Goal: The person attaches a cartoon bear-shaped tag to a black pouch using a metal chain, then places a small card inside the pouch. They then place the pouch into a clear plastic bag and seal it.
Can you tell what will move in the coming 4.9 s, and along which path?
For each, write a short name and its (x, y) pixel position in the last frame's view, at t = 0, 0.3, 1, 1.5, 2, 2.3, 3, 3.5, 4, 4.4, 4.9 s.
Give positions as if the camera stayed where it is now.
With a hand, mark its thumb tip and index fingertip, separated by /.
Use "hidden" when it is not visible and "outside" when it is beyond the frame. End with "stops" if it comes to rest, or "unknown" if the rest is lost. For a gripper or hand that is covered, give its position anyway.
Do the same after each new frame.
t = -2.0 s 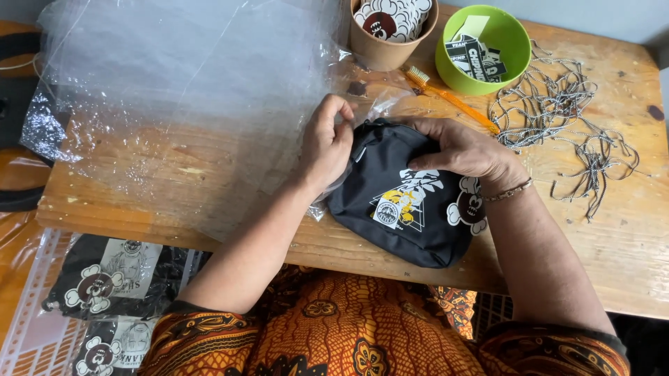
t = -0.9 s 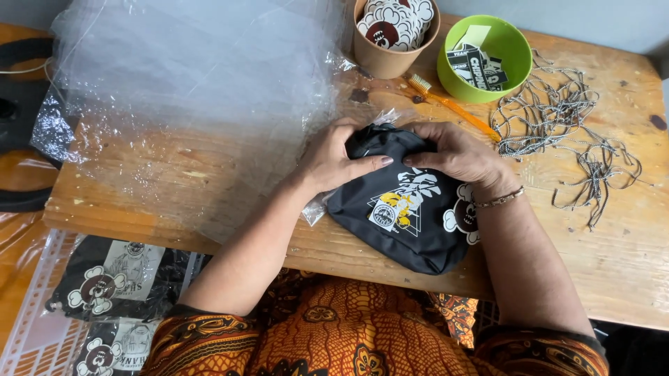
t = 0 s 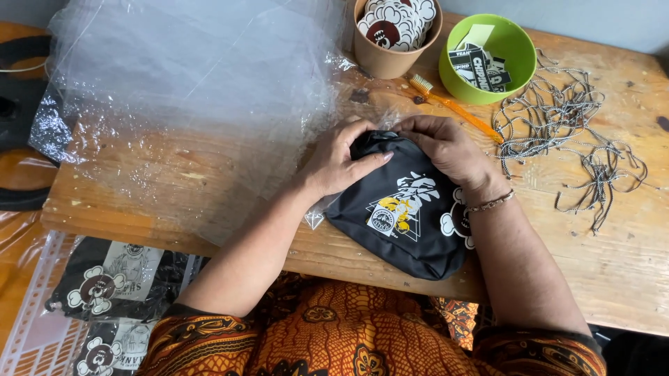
black printed pouch: (399, 205) (402, 205) (399, 206) (421, 174) (455, 159) (491, 158) (466, 191) (431, 154) (417, 147) (416, 153) (406, 149)
clear plastic bag: (340, 180) (340, 180) (340, 180) (340, 149) (315, 184) (343, 164) (346, 185) (349, 166) (349, 160) (357, 161) (361, 159)
cartoon skull-and-bones tag: (460, 219) (463, 217) (461, 219) (478, 220) (506, 229) (531, 230) (528, 252) (481, 231) (467, 233) (471, 239) (453, 240)
left hand: (387, 159)/(379, 143) (387, 155)/(383, 128) (382, 149)/(371, 137) (366, 130)/(332, 97) (392, 174)/(380, 108) (409, 193)/(401, 157) (378, 153)/(391, 146) (430, 209)/(418, 142) (439, 216)/(419, 151) (414, 176)/(400, 133) (432, 209)/(413, 157)
right hand: (397, 134)/(388, 134) (411, 141)/(402, 141) (383, 168)/(399, 172) (421, 138)/(430, 138) (481, 120)/(483, 120) (520, 121)/(530, 130) (488, 152)/(497, 156) (449, 116)/(458, 117) (449, 117)/(455, 121) (441, 137)/(446, 129) (436, 129)/(440, 131)

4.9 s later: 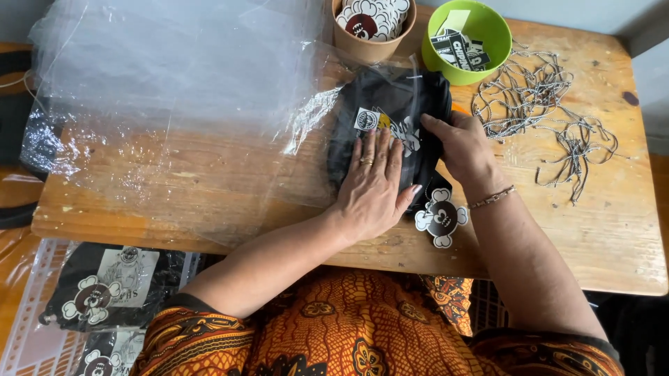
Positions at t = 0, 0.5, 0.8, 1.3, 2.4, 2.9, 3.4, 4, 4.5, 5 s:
black printed pouch: (391, 138) (393, 147) (386, 152) (388, 153) (374, 152) (383, 151) (379, 151) (372, 153) stops
clear plastic bag: (345, 138) (341, 139) (338, 141) (335, 145) (324, 150) stops
cartoon skull-and-bones tag: (441, 218) (436, 227) (432, 231) (436, 233) (428, 236) (428, 236) (428, 236) (428, 236) (436, 236) (436, 236)
left hand: (419, 189)/(397, 142) (425, 120)/(417, 90) (431, 84)/(416, 81) (434, 76)/(435, 79) (422, 131)/(412, 91) (430, 121)/(418, 82) (442, 141)/(428, 95) (432, 175)/(423, 106) (411, 173)/(399, 144) (410, 190)/(404, 166)
right hand: (417, 116)/(422, 118) (426, 118)/(430, 121) (420, 129)/(431, 104) (415, 136)/(423, 109) (416, 116)/(412, 110) (419, 126)/(414, 111) (409, 123)/(407, 129) (434, 231)/(438, 206) (450, 212)/(442, 208) (440, 216)/(432, 205)

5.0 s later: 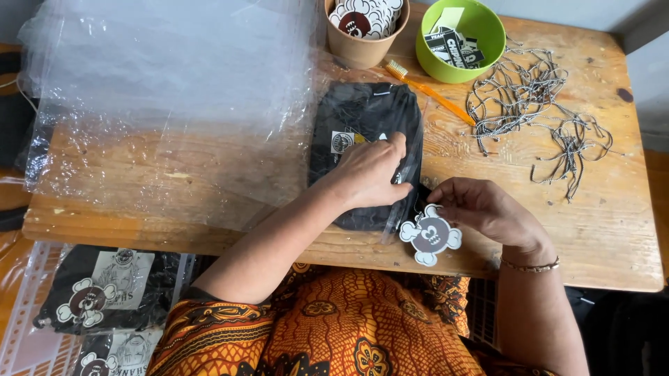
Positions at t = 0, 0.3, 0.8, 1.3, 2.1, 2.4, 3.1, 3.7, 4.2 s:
cartoon skull-and-bones tag: (431, 235) (440, 227) (426, 214) (407, 201) (383, 196) (383, 208) (396, 204) (401, 192) (417, 212)
left hand: (405, 189)/(399, 164) (402, 192)/(400, 163) (386, 184)/(395, 162) (382, 174)/(392, 159) (376, 179)/(390, 155) (390, 185)/(392, 142) (385, 196)/(378, 177) (385, 208)/(370, 218) (399, 152)/(387, 123)
right hand: (435, 215)/(427, 203) (446, 202)/(436, 195) (440, 215)/(443, 201) (419, 214)/(424, 215) (401, 206)/(379, 186) (380, 229)/(386, 197) (386, 193)/(384, 170) (385, 180)/(394, 160) (415, 160)/(413, 153)

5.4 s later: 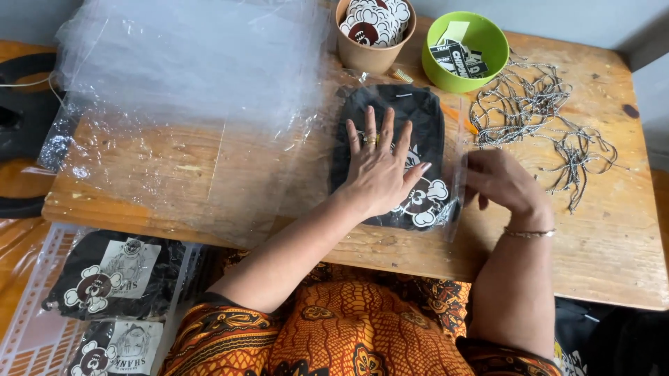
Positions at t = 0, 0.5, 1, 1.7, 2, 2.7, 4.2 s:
black printed pouch: (390, 157) (383, 155) (382, 153) (384, 149) (387, 146) (397, 176) (375, 172)
clear plastic bag: (340, 157) (340, 156) (337, 154) (341, 152) (343, 148) (354, 170) (347, 173)
cartoon skull-and-bones tag: (420, 201) (420, 201) (420, 201) (420, 201) (420, 201) (431, 197) (401, 218)
left hand: (427, 163)/(406, 125) (433, 169)/(413, 128) (432, 165)/(412, 122) (451, 172)/(428, 125) (422, 137)/(411, 104) (431, 104)/(414, 95) (472, 146)/(436, 107)
right hand: (454, 176)/(455, 179) (435, 183)/(431, 172) (433, 157)/(429, 159) (435, 146)/(434, 155) (436, 139)/(430, 143) (441, 149)/(436, 157) (429, 165)/(424, 148)

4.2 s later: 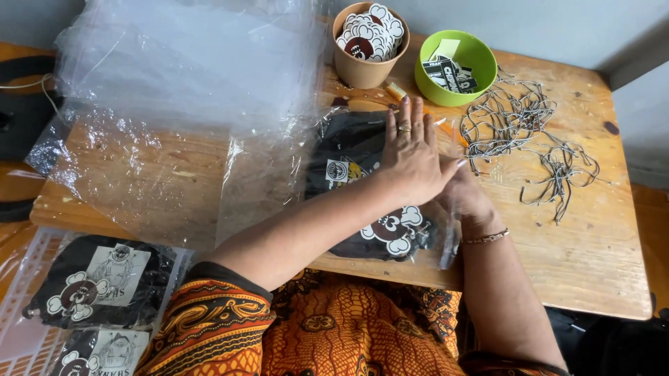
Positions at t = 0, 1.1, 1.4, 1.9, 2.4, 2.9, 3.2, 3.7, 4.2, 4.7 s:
black printed pouch: (368, 182) (379, 154) (389, 175) (375, 174) (359, 167) (352, 168) (343, 163) (358, 165) (370, 162) (365, 154)
clear plastic bag: (341, 182) (366, 162) (370, 176) (364, 177) (356, 175) (360, 172) (352, 171) (371, 169) (384, 167) (382, 163)
cartoon skull-and-bones tag: (393, 227) (377, 192) (412, 224) (400, 234) (367, 203) (374, 225) (360, 229) (387, 231) (392, 224) (380, 217)
left hand: (461, 158)/(427, 120) (492, 170)/(481, 155) (457, 160)/(438, 122) (462, 186)/(435, 138) (477, 202)/(448, 154) (432, 163)/(403, 132) (436, 174)/(404, 134) (466, 178)/(439, 129) (454, 170)/(427, 130) (453, 174)/(428, 135)
right hand: (420, 175)/(416, 159) (434, 159)/(431, 150) (440, 160)/(437, 154) (430, 179)/(415, 178) (425, 194)/(419, 182) (405, 196)/(405, 181) (402, 193)/(401, 178) (407, 190)/(406, 176) (413, 196)/(411, 182) (416, 194)/(414, 179)

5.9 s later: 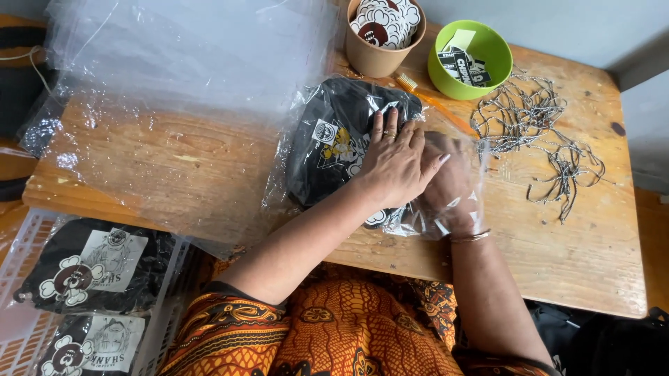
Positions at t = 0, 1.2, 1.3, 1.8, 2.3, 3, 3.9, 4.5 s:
black printed pouch: (351, 148) (358, 153) (358, 152) (355, 150) (362, 158) (350, 161) (383, 156) (368, 147)
clear plastic bag: (376, 159) (389, 160) (391, 157) (390, 156) (394, 163) (385, 164) (418, 170) (410, 161)
cartoon skull-and-bones tag: (374, 215) (375, 200) (374, 197) (371, 196) (377, 200) (371, 214) (401, 214) hidden
left hand: (448, 156)/(418, 131) (423, 137)/(421, 116) (421, 126)/(418, 106) (413, 118)/(413, 97) (421, 109)/(419, 100) (435, 119)/(432, 126) (441, 169)/(420, 132) (457, 180)/(441, 133)
right hand: (414, 162)/(415, 136) (398, 150)/(407, 138) (401, 146)/(405, 136) (393, 177)/(392, 157) (416, 158)/(414, 135) (398, 190)/(401, 184) (433, 189)/(424, 182) (413, 176)/(414, 167)

